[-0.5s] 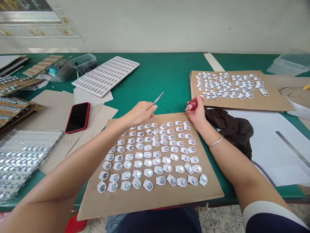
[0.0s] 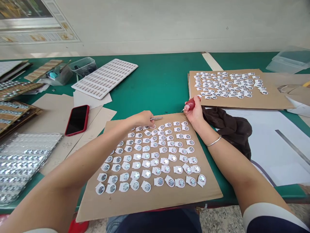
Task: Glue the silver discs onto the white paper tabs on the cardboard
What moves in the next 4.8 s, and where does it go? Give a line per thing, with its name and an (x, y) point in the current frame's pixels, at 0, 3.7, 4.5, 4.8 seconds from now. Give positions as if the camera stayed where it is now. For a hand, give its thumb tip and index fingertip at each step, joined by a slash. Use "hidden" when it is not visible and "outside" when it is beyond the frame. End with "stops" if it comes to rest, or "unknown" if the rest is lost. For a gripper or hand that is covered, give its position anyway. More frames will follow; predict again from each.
red glue squeeze bottle: (190, 105) (176, 83) (165, 88) (162, 90)
metal tweezers: (156, 119) (134, 122) (133, 127) (135, 127)
left hand: (155, 127)/(152, 126) (141, 123)/(141, 125) (140, 128)/(142, 128) (141, 128)/(143, 128)
right hand: (198, 94)/(191, 100) (170, 80)/(177, 78) (161, 79)/(163, 90) (160, 82)/(160, 89)

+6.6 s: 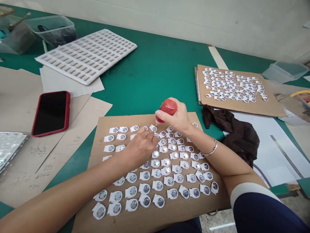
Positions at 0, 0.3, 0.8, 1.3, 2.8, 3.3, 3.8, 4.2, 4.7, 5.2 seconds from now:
red glue squeeze bottle: (166, 110) (163, 113) (161, 115) (161, 115) (163, 113) (163, 115) (167, 118) (171, 121) stops
metal tweezers: hidden hidden hidden (151, 153) (147, 143) (142, 135) (141, 124) stops
left hand: (149, 141)/(153, 145) (150, 141)/(153, 144) (150, 140)/(153, 144) (150, 141)/(153, 145) (150, 139)/(153, 141) (149, 134)/(152, 137) (152, 129)/(149, 131) stops
right hand: (155, 113)/(164, 112) (151, 118)/(159, 116) (150, 118)/(157, 116) (150, 118)/(158, 117) (153, 117)/(161, 115) (152, 120)/(160, 117) (155, 124)/(162, 119) (161, 125)/(167, 120) (162, 125)/(168, 121) (161, 128)/(166, 121)

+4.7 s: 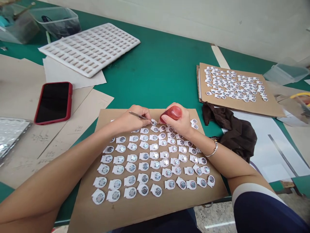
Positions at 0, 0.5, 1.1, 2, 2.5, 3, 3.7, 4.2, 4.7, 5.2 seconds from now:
red glue squeeze bottle: (172, 114) (171, 116) (171, 117) (172, 116) (170, 116) (169, 116) (174, 111) (186, 106) (186, 106) (176, 110)
metal tweezers: (140, 116) (140, 117) (140, 116) (140, 116) (139, 116) (139, 116) (141, 117) (144, 126) (146, 128) (147, 134)
left hand: (152, 122)/(150, 124) (151, 122)/(149, 124) (152, 122)/(149, 124) (151, 122)/(149, 124) (151, 122)/(149, 123) (151, 123)/(149, 124) (152, 122)/(150, 123) (155, 129)/(155, 129) (155, 130)/(156, 131) (154, 132)/(154, 135)
right hand: (162, 117)/(168, 113) (161, 120)/(166, 114) (161, 120)/(166, 115) (162, 119)/(167, 114) (160, 119)/(166, 115) (159, 120)/(164, 115) (168, 112)/(170, 108) (184, 97)/(182, 104) (182, 99)/(182, 103) unknown

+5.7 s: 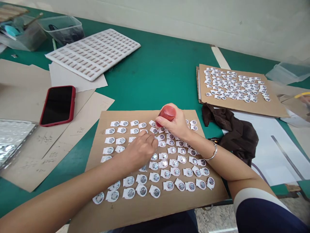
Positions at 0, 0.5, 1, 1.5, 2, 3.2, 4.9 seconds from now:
metal tweezers: hidden hidden hidden hidden hidden (150, 154) (145, 125)
left hand: (149, 143)/(153, 147) (149, 143)/(153, 146) (150, 143)/(154, 146) (149, 143)/(154, 146) (149, 143)/(153, 146) (150, 142)/(153, 146) (156, 130)/(151, 133)
right hand: (156, 119)/(162, 114) (154, 122)/(160, 116) (154, 121)/(160, 116) (155, 119)/(161, 115) (156, 118)/(161, 114) (155, 120)/(161, 115) (155, 126)/(162, 121)

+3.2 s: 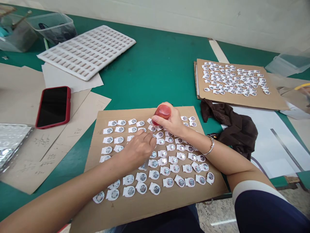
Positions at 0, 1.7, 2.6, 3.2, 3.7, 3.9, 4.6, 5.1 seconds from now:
red glue squeeze bottle: (162, 114) (162, 117) (171, 123) (171, 125) (171, 126) (171, 126) (174, 125) (171, 125)
metal tweezers: (149, 153) (141, 124) stops
left hand: (148, 141)/(151, 145) (153, 128)/(149, 131) (149, 129)/(149, 131) stops
right hand: (152, 118)/(158, 112) (151, 124)/(159, 118) (162, 126)/(168, 119) (162, 129)/(167, 121) (162, 129)/(167, 121) (162, 129)/(167, 122) (166, 127)/(171, 120) (162, 128)/(168, 121)

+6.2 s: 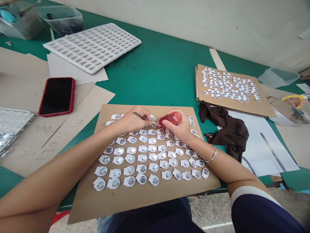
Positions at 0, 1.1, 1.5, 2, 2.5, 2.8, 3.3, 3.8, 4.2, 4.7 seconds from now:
red glue squeeze bottle: (171, 119) (178, 109) (178, 108) (167, 113) (161, 118) (161, 118) (162, 117) (162, 117) stops
metal tweezers: (142, 117) (141, 140) (142, 140) (147, 150) (152, 160) (152, 161) (151, 161) (151, 160) (151, 151) (148, 159)
left hand: (153, 123)/(152, 124) (151, 137)/(152, 137) (151, 136)/(152, 138) (150, 144)/(151, 150) (150, 147)/(152, 149) (150, 147)/(152, 150) (150, 147)/(152, 151) (150, 146)/(153, 149) (150, 145)/(153, 148) (150, 143)/(152, 148)
right hand: (162, 122)/(168, 116) (172, 105)/(176, 103) (172, 105)/(176, 102) (155, 116)/(163, 110) (151, 123)/(157, 116) (151, 123)/(158, 116) (151, 123)/(158, 115) (151, 121)/(159, 114) (153, 119)/(160, 114) (153, 122)/(160, 115)

